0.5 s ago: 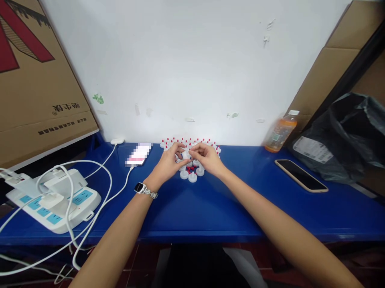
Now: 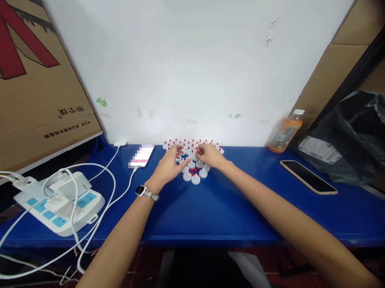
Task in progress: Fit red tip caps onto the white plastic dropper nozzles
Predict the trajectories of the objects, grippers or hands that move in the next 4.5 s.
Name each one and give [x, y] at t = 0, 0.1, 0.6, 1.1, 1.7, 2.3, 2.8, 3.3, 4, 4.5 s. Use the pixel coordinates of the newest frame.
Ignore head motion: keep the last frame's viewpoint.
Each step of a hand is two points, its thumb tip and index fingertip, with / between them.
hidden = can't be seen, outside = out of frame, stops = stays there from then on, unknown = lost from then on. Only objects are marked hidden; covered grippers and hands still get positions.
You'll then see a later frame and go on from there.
white plastic dropper nozzle: hidden hidden hidden [191, 154] [179, 148] [190, 152] [192, 155] [188, 149] hidden hidden
white plastic dropper nozzle: hidden hidden hidden hidden hidden hidden hidden hidden [191, 153] [182, 153]
left hand: [190, 159]/[184, 149] [190, 160]/[183, 149] [188, 159]/[185, 153] [195, 158]/[194, 152] [179, 145]/[184, 150] [192, 160]/[189, 151] [187, 158]/[185, 156] [185, 158]/[183, 155] [193, 157]/[194, 150] [184, 154]/[182, 150]
right hand: [199, 155]/[197, 156] [199, 156]/[197, 158] [192, 152]/[193, 153] [196, 150]/[199, 156] [203, 144]/[208, 156] [193, 150]/[194, 151] [193, 153]/[192, 155] [188, 145]/[189, 147] [195, 147]/[200, 159] [195, 160]/[199, 165]

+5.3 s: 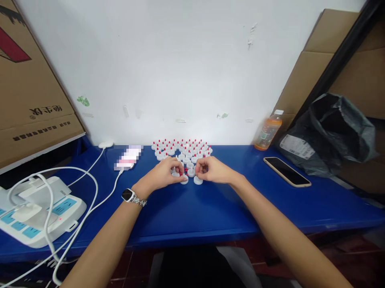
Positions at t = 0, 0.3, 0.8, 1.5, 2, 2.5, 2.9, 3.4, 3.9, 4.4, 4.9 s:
white plastic dropper nozzle: hidden hidden [186, 154] [180, 154] [175, 156] [200, 155] [194, 158] [191, 153] hidden hidden hidden
white plastic dropper nozzle: hidden hidden hidden hidden hidden hidden hidden hidden [179, 155] [178, 154] [171, 154]
left hand: [188, 179]/[183, 175] [187, 176]/[184, 172] [185, 164]/[184, 155] [184, 157]/[184, 157] [180, 161]/[180, 155] [186, 164]/[184, 157] [187, 164]/[185, 163] [184, 162]/[183, 163] [183, 161]/[180, 152] [180, 160]/[183, 151] [174, 154]/[175, 152]
right hand: [199, 176]/[198, 176] [197, 158]/[197, 157] [189, 150]/[192, 153] [183, 147]/[191, 159] [184, 158]/[184, 159] [198, 151]/[198, 151] [197, 157]/[194, 157] [189, 151]/[190, 150] [183, 150]/[185, 152] [180, 150]/[187, 158] [182, 161]/[190, 165]

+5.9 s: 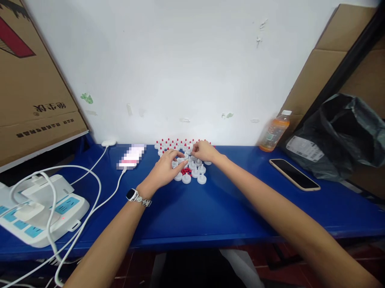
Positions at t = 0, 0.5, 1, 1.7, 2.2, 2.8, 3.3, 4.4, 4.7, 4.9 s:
white plastic dropper nozzle: hidden hidden hidden hidden hidden hidden hidden [186, 152] [172, 150] [175, 154]
left hand: [187, 161]/[185, 159] [184, 161]/[183, 159] [188, 160]/[188, 155] [180, 160]/[178, 149] [177, 156]/[172, 148] [175, 158]/[171, 155] [174, 157]/[170, 156] [188, 161]/[189, 146] [175, 154]/[175, 141] [180, 159]/[177, 143]
right hand: [194, 153]/[194, 155] [190, 147]/[192, 147] [188, 152]/[190, 157] [188, 159]/[192, 162] [182, 143]/[181, 143] [179, 148]/[178, 149] [188, 152]/[186, 149] [188, 147]/[194, 158] [191, 157]/[197, 163] [186, 157]/[188, 158]

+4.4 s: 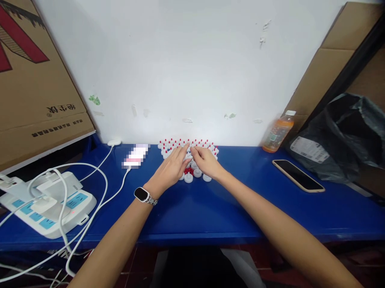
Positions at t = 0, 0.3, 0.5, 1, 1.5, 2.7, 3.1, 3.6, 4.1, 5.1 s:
white plastic dropper nozzle: [188, 152] [175, 150] [178, 154] [187, 147] [188, 149] hidden hidden hidden hidden hidden
white plastic dropper nozzle: hidden hidden hidden hidden hidden [170, 152] [184, 155] [174, 157] [175, 153] hidden
left hand: [191, 160]/[192, 145] [178, 153]/[178, 141] [183, 159]/[180, 143] [176, 155]/[177, 150] [175, 156]/[177, 154] [175, 157]/[173, 150] [186, 159]/[188, 152] [178, 162]/[177, 153] [170, 169]/[168, 168] [179, 161]/[180, 157]
right hand: [191, 146]/[196, 157] [193, 157]/[199, 162] [189, 157]/[190, 158] [190, 144]/[188, 144] [188, 148]/[188, 147] [173, 147]/[175, 149] [187, 146]/[194, 157] [187, 155]/[190, 160] [178, 152]/[176, 153] [177, 153]/[180, 157]

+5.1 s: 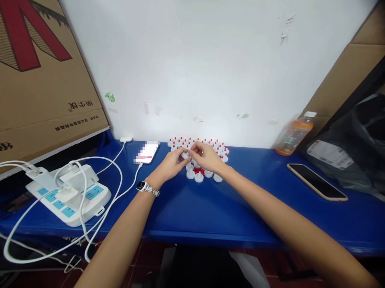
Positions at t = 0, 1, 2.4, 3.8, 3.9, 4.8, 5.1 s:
left hand: [191, 159]/[191, 155] [192, 147]/[194, 156] [182, 155]/[179, 160] [189, 157]/[187, 152] [188, 157]/[187, 152] [183, 162]/[182, 161] [176, 153]/[176, 156]
right hand: [189, 151]/[192, 155] [209, 143]/[213, 157] [187, 147]/[187, 146] [200, 159]/[202, 164] [201, 156]/[203, 162] [188, 148]/[189, 149] [179, 147]/[181, 146]

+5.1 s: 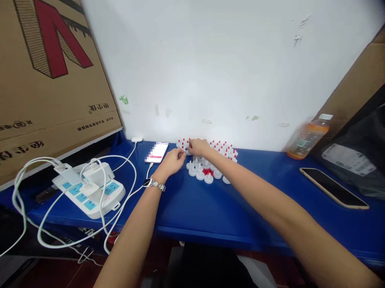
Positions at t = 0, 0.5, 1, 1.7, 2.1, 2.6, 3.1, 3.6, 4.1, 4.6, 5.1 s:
white plastic dropper nozzle: hidden [199, 155] [207, 155] [206, 154] [206, 155] [195, 152] [189, 154] hidden hidden hidden hidden
white plastic dropper nozzle: hidden hidden hidden hidden hidden hidden hidden hidden [194, 145] [199, 148] [200, 155]
left hand: [186, 153]/[186, 157] [204, 160]/[202, 154] [210, 160]/[213, 153] [210, 152]/[207, 159] [207, 154]/[206, 157] [201, 154]/[200, 152] [193, 155]/[193, 155] [185, 159]/[192, 154] [193, 153]/[191, 143] [203, 154]/[203, 148] [204, 160]/[201, 151]
right hand: [188, 147]/[190, 147] [203, 151]/[206, 156] [210, 150]/[216, 158] [209, 147]/[214, 159] [213, 148]/[219, 157] [210, 160]/[210, 163] [208, 158]/[211, 166] [194, 142]/[195, 142] [198, 140]/[198, 146] [221, 144]/[225, 155] [207, 155]/[208, 156]

